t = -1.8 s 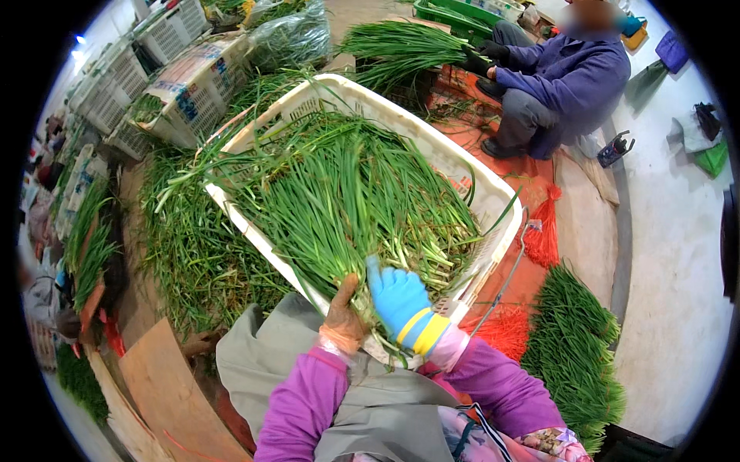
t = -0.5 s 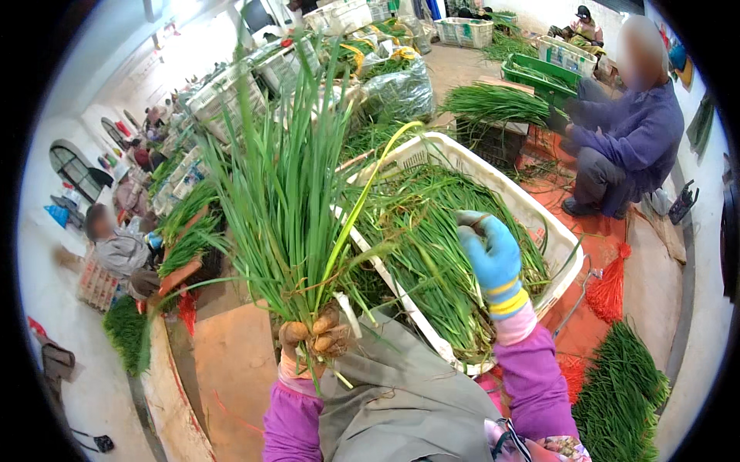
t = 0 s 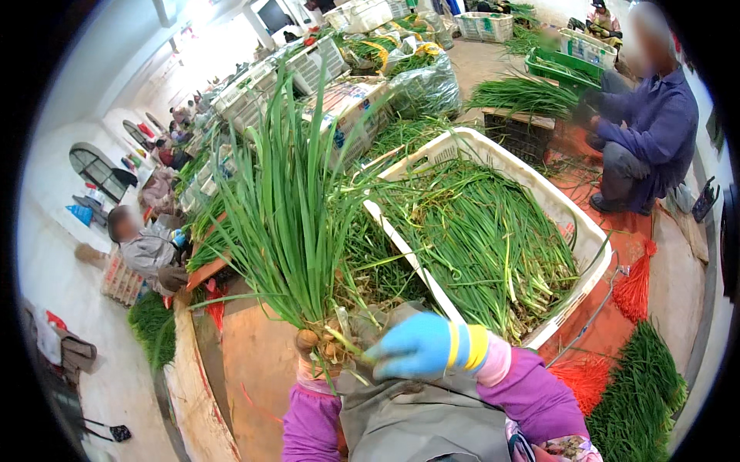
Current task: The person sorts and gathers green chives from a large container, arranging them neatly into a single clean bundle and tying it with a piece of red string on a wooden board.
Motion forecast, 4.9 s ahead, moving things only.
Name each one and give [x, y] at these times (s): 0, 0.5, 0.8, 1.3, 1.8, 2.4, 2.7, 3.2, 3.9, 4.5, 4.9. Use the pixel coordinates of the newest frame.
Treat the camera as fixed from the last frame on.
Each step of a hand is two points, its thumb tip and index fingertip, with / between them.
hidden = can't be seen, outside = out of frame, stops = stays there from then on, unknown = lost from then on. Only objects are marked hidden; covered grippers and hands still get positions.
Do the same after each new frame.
bunch of green chives: [295, 225] [278, 223] [288, 226] [385, 198] [384, 194] [306, 158] [197, 231] [196, 271] [194, 269] [200, 240] [226, 244]
left hand: [300, 338]/[328, 320] [318, 314]/[331, 297] [347, 314]/[346, 295] [361, 300]/[326, 260] [369, 301]/[334, 260] [263, 296]/[202, 243] [229, 288]/[208, 252] [228, 299]/[205, 274] [155, 233]/[161, 225] [160, 198]/[164, 200] [165, 224]/[166, 215]
right hand: [386, 368]/[372, 357] [378, 328]/[375, 313] [337, 273]/[342, 223] [386, 255]/[374, 240] [398, 236]/[379, 225] [315, 248]/[310, 214] [232, 297]/[217, 248] [224, 319]/[204, 282] [293, 322]/[284, 290] [250, 287]/[241, 269] [354, 262]/[357, 248]

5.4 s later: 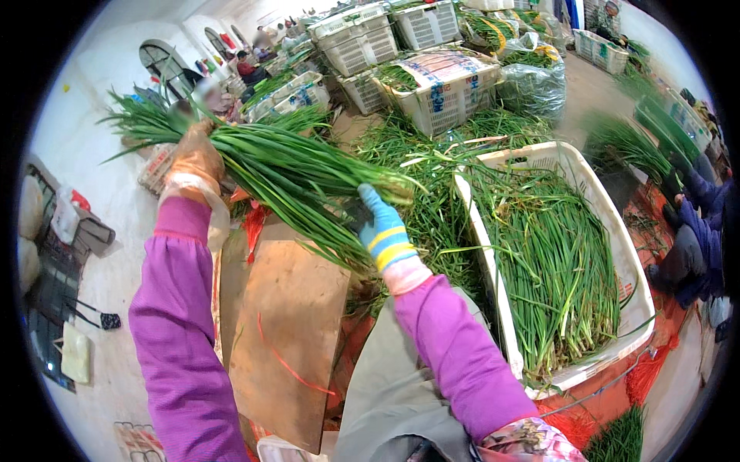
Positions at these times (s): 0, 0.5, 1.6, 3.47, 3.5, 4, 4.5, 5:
bunch of green chives: [277, 167] [262, 182] [243, 186] [174, 247] [180, 252] [231, 241] [197, 245] [231, 235]
left hand: [206, 123]/[221, 122] [185, 127]/[196, 129] [170, 115]/[183, 113] [88, 170]/[95, 171] [97, 171]/[107, 166] [230, 224]/[231, 216] [188, 223]/[190, 215] [224, 234]/[204, 210]
right hand: [367, 186]/[355, 185] [402, 247]/[405, 243] [378, 236]/[378, 220] [420, 273]/[422, 239] [411, 268]/[413, 231] [260, 300]/[267, 231] [227, 291]/[220, 234] [238, 266]/[235, 244]

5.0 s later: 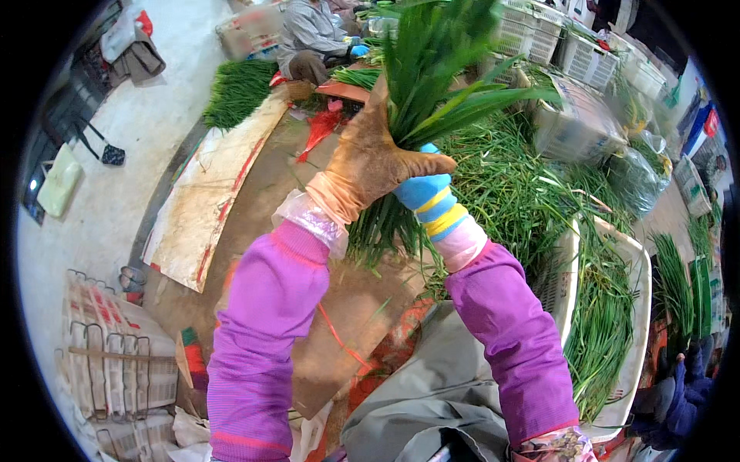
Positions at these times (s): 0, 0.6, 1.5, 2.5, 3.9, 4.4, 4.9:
bunch of green chives: [410, 139] [354, 148] [385, 302] [408, 311] stops
left hand: [449, 144]/[434, 90] [355, 66]/[361, 66] [295, 294]/[312, 288] [361, 324]/[367, 311] [358, 331]/[368, 319] [333, 322]/[350, 326] [338, 322]/[354, 324]
right hand: [367, 173]/[376, 145] [425, 259]/[432, 237] [567, 324]/[558, 320] [521, 351]/[514, 339] [565, 328]/[559, 320] [443, 362]/[443, 348] [430, 368]/[434, 343]

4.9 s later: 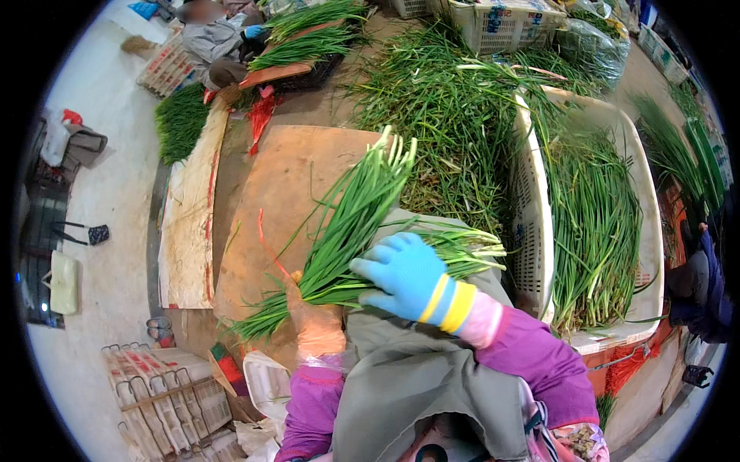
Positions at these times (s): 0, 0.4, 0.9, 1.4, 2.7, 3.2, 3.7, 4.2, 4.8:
bunch of green chives: [347, 245] [350, 251] [362, 251] [356, 251] [355, 259] [357, 261] [358, 262] [363, 268] [354, 274]
left hand: [288, 276]/[303, 273] [293, 280]/[306, 274] [300, 281]/[315, 266] [299, 278]/[313, 263] [272, 285]/[287, 285] [273, 286]/[288, 285] [274, 290]/[287, 293] [280, 292]/[292, 289] [279, 295]/[288, 296]
right hand: [370, 294]/[364, 266] [528, 193]/[506, 193] [440, 307]/[443, 279] [576, 190]/[562, 191] [475, 264]/[475, 263] [466, 278]/[472, 256] [549, 207]/[564, 188] [485, 257]/[482, 239] [516, 237]/[511, 226]

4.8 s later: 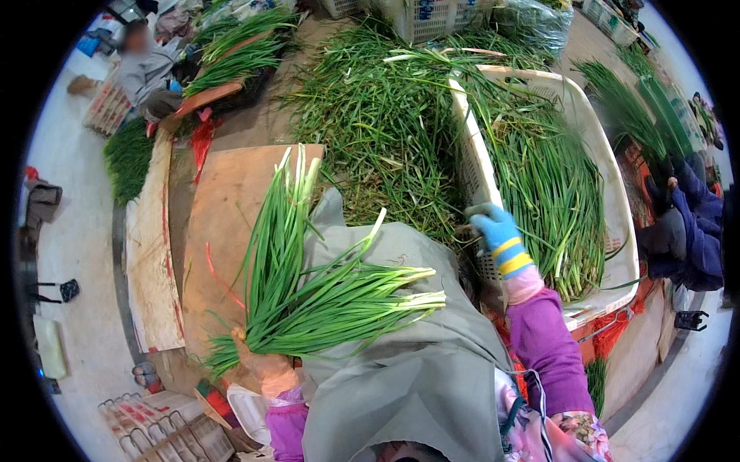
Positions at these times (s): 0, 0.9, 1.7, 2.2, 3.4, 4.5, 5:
bunch of green chives: [306, 295] [323, 295] [317, 293] [315, 295] [323, 293] stops
right hand: [466, 230]/[460, 218] [488, 250]/[480, 257] [420, 229]/[418, 222] [377, 272]/[373, 262] [388, 229]/[387, 220] [415, 220]/[422, 219] [389, 254]/[398, 228]

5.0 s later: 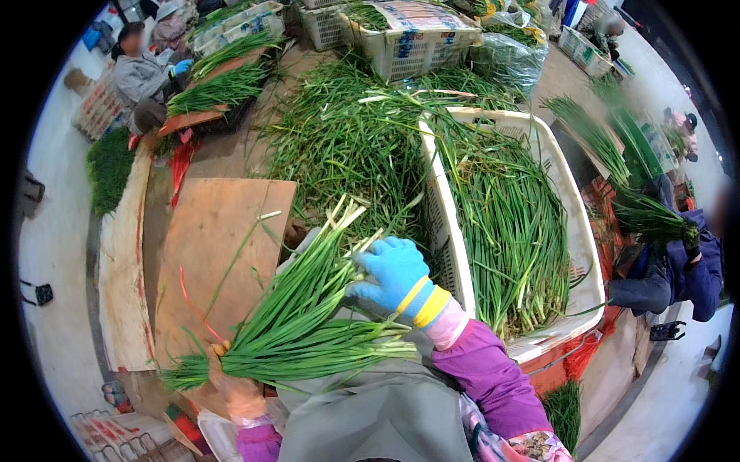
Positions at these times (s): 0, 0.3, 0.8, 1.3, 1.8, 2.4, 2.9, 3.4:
right hand: [355, 290]/[364, 265] [370, 283]/[372, 275] [374, 276]/[372, 267] [372, 291]/[366, 287] [328, 273]/[371, 249] [350, 281]/[349, 269] [408, 183]/[413, 185] [337, 284]/[351, 267]

